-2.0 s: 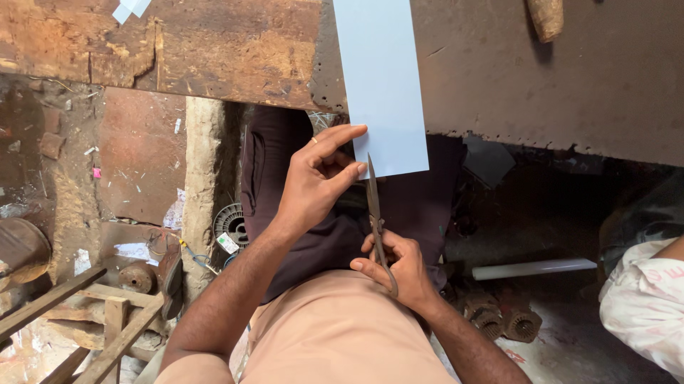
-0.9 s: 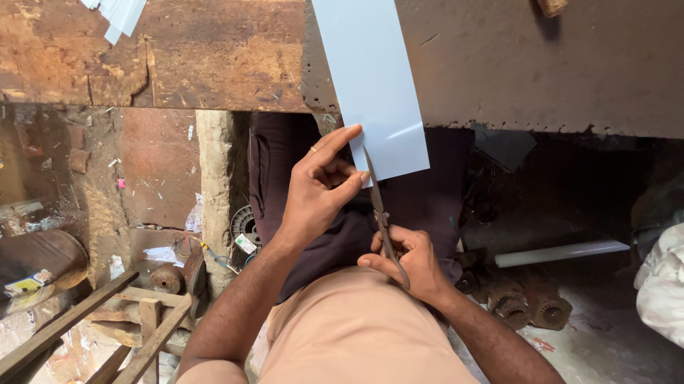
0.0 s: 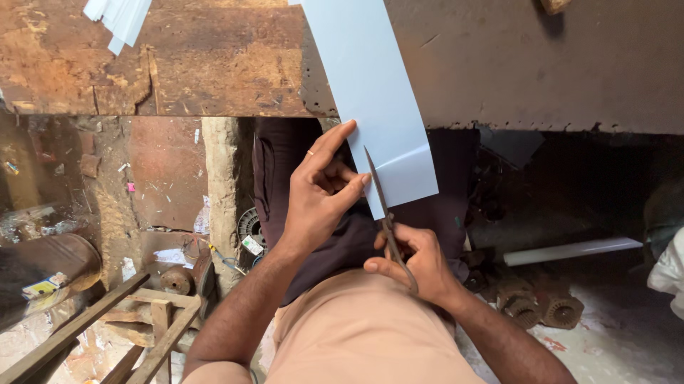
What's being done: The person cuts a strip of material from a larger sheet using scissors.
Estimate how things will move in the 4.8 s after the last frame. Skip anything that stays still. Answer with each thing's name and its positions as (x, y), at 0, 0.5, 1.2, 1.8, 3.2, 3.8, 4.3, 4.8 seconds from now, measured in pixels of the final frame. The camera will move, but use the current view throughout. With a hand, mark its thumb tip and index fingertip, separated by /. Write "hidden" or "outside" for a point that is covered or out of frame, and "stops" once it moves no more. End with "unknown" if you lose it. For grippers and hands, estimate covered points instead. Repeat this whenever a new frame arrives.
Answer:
large metal scissors: (387, 222) (388, 222) (388, 220) (383, 212) (380, 192) (382, 183) (382, 166) (381, 146)
pale blue plastic sheet: (368, 91) (365, 88) (369, 91) (367, 98) (370, 94) (381, 86) (381, 78) (384, 74)
narrow pale blue plastic strip: hidden hidden (375, 199) (374, 200) (369, 175) (371, 168) (372, 154) (379, 145)
left hand: (365, 180)/(351, 124) (369, 188)/(353, 129) (364, 170)/(349, 111) (365, 186)/(347, 122) (362, 162)/(342, 92) (356, 129)/(335, 51) (361, 120)/(337, 41) (367, 116)/(338, 28)
right hand: (367, 266)/(383, 255) (366, 262)/(382, 253) (366, 262)/(383, 248) (363, 259)/(380, 245) (361, 246)/(382, 233) (359, 242)/(379, 227) (358, 218)/(382, 211) (358, 199)/(378, 192)

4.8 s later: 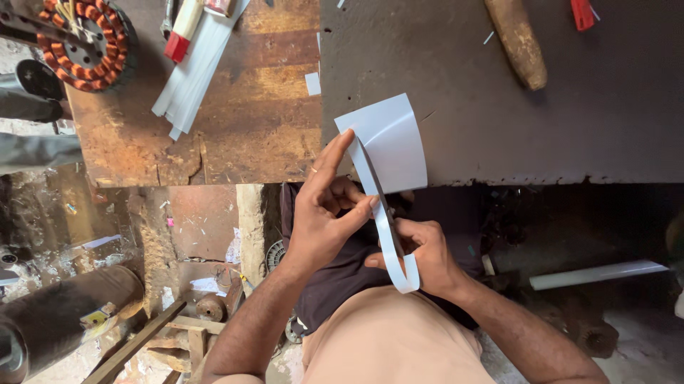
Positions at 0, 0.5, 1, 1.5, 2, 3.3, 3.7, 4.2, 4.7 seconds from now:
large metal scissors: (388, 213) (386, 183) (390, 138) (394, 116) (507, 105) outside (442, 186) (414, 192) (415, 192)
pale blue plastic sheet: (389, 147) (390, 137) (392, 99) (323, 134) stops
narrow pale blue plastic strip: (384, 226) (387, 206) (394, 166) (397, 142) (409, 138) (442, 34) (393, 26) (407, 39) (407, 38)
left hand: (373, 202)/(347, 133) (375, 185)/(340, 105) (382, 144)/(343, 47) (386, 117)/(346, 17) (392, 138)/(388, 125) (407, 138)/(419, 121) (408, 131)/(412, 98) (413, 137)/(418, 99) (413, 137)/(417, 97)
right hand: (369, 262)/(386, 254) (369, 234)/(371, 209) (370, 189)/(379, 175) (367, 170)/(384, 164) (423, 131)/(440, 110) (514, 41)/(505, 27) (414, 216)/(420, 218) (389, 226)/(402, 220) (392, 224)/(404, 224)

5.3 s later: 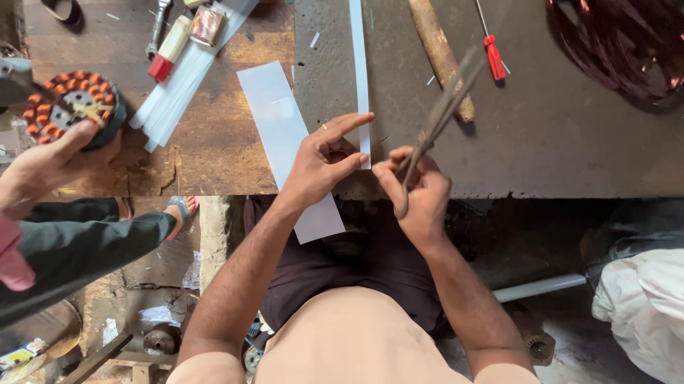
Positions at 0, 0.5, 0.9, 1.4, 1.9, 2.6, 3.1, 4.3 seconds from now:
large metal scissors: (425, 139) (325, 228) (294, 225) (414, 160) (487, 75) (451, 165) (549, 187) (487, 213)
pale blue plastic sheet: (286, 149) (286, 149) (286, 149) (318, 134) (388, 104) (416, 111) stops
narrow pale blue plastic strip: (359, 59) (366, 59) (360, 60) (346, 24) outside (439, 15) (457, 187) (459, 120)
thick wooden stick: (439, 55) (439, 55) (439, 55) (439, 55) (461, 58) (462, 132) stops
left hand: (367, 158)/(369, 116) (364, 151)/(369, 118) (350, 131)/(355, 101) (360, 85)/(358, 52) (420, 31)/outside (433, 69)/(445, 35) (427, 243)/(445, 230) (448, 176)/(457, 145)
right hand: (381, 170)/(392, 159) (329, 221)/(331, 208) (319, 229)/(316, 203) (401, 158)/(425, 137) (453, 114)/(484, 103) (414, 178)/(454, 168) (469, 198)/(497, 188) (435, 237)/(441, 222)

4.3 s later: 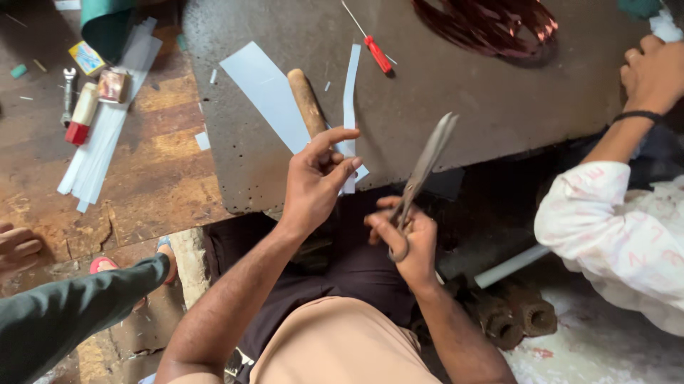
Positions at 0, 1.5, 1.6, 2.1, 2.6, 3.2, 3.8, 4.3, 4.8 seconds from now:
large metal scissors: (415, 183) (375, 222) (374, 223) (374, 223) (376, 225) (375, 226) (377, 222) (382, 220) (385, 217)
narrow pale blue plastic strip: (349, 112) (362, 103) (361, 99) (361, 103) (360, 102) (359, 103) (365, 110) (371, 117) (377, 128)
left hand: (360, 161)/(358, 133) (366, 170)/(371, 113) (366, 170)/(370, 114) (365, 171)/(369, 114) (367, 170)/(368, 112) (368, 170)/(369, 113) (370, 176)/(372, 119) (377, 187)/(380, 126) (379, 201)/(382, 130)
right hand: (378, 219)/(380, 205) (351, 263)/(365, 254) (350, 263)/(364, 254) (351, 263)/(366, 255) (353, 268)/(364, 255) (353, 264)/(367, 255) (357, 262)/(371, 254) (360, 257)/(374, 250) (361, 255)/(376, 244)

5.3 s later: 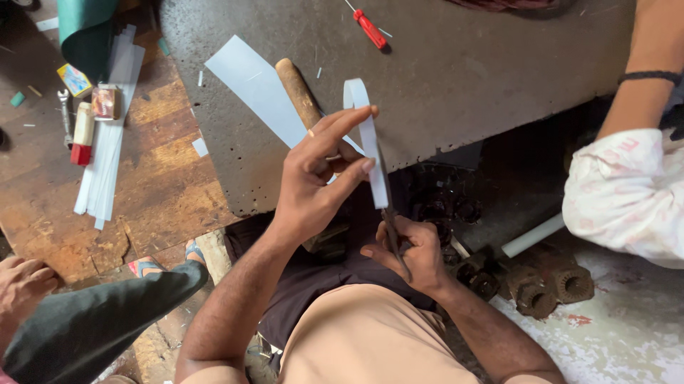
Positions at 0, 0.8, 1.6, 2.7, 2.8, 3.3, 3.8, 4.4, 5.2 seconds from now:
large metal scissors: (389, 212) (394, 212) (411, 189) (406, 178) (404, 177) (401, 175) (330, 146) (397, 147) (363, 230)
pale blue plastic sheet: (276, 111) (276, 111) (276, 111) (276, 111) (276, 111) (276, 111) (276, 111) (276, 111) (344, 127)
narrow pale blue plastic strip: (369, 133) (377, 146) (270, 164) (142, 145) (140, 143) hidden hidden hidden hidden
thick wooden stick: (306, 109) (306, 109) (306, 109) (306, 109) (306, 109) (306, 109) (304, 116) (368, 89) (368, 89)
left hand: (370, 168)/(369, 110) (376, 191)/(378, 121) (267, 210)/(257, 132) (176, 153)/(148, 138) (183, 154)/(150, 136) (243, 183)/(227, 165) (339, 193)/(325, 167) (332, 195)/(329, 188) (341, 218)/(337, 204)
right hand: (365, 251)/(381, 241) (366, 248)/(386, 239) (382, 225)/(394, 223) (382, 215)/(390, 209) (380, 214)/(388, 209) (375, 208)/(384, 204) (329, 170)/(341, 142) (372, 156)/(385, 146) (376, 222)/(364, 210)

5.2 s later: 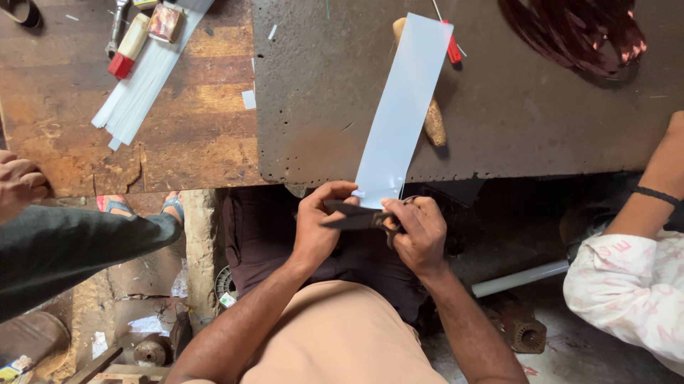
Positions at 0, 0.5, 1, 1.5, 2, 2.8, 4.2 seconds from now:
large metal scissors: (376, 220) (391, 229) (421, 223) (414, 220) (411, 216) (370, 303) (360, 281)
pale blue plastic sheet: (403, 113) (355, 132) (352, 149) (353, 157) (358, 153) (358, 148) (368, 161)
left hand: (355, 201)/(355, 187) (353, 219)/(352, 194) (344, 230)/(343, 205) (348, 230)/(348, 205) (345, 231)/(346, 205) (351, 227)/(350, 202) (355, 239)/(356, 209)
right hand: (389, 216)/(386, 201) (394, 223)/(398, 211) (397, 236)/(409, 221) (381, 241)/(394, 227) (378, 237)/(392, 224) (353, 342)/(363, 336) (340, 318)/(352, 314)

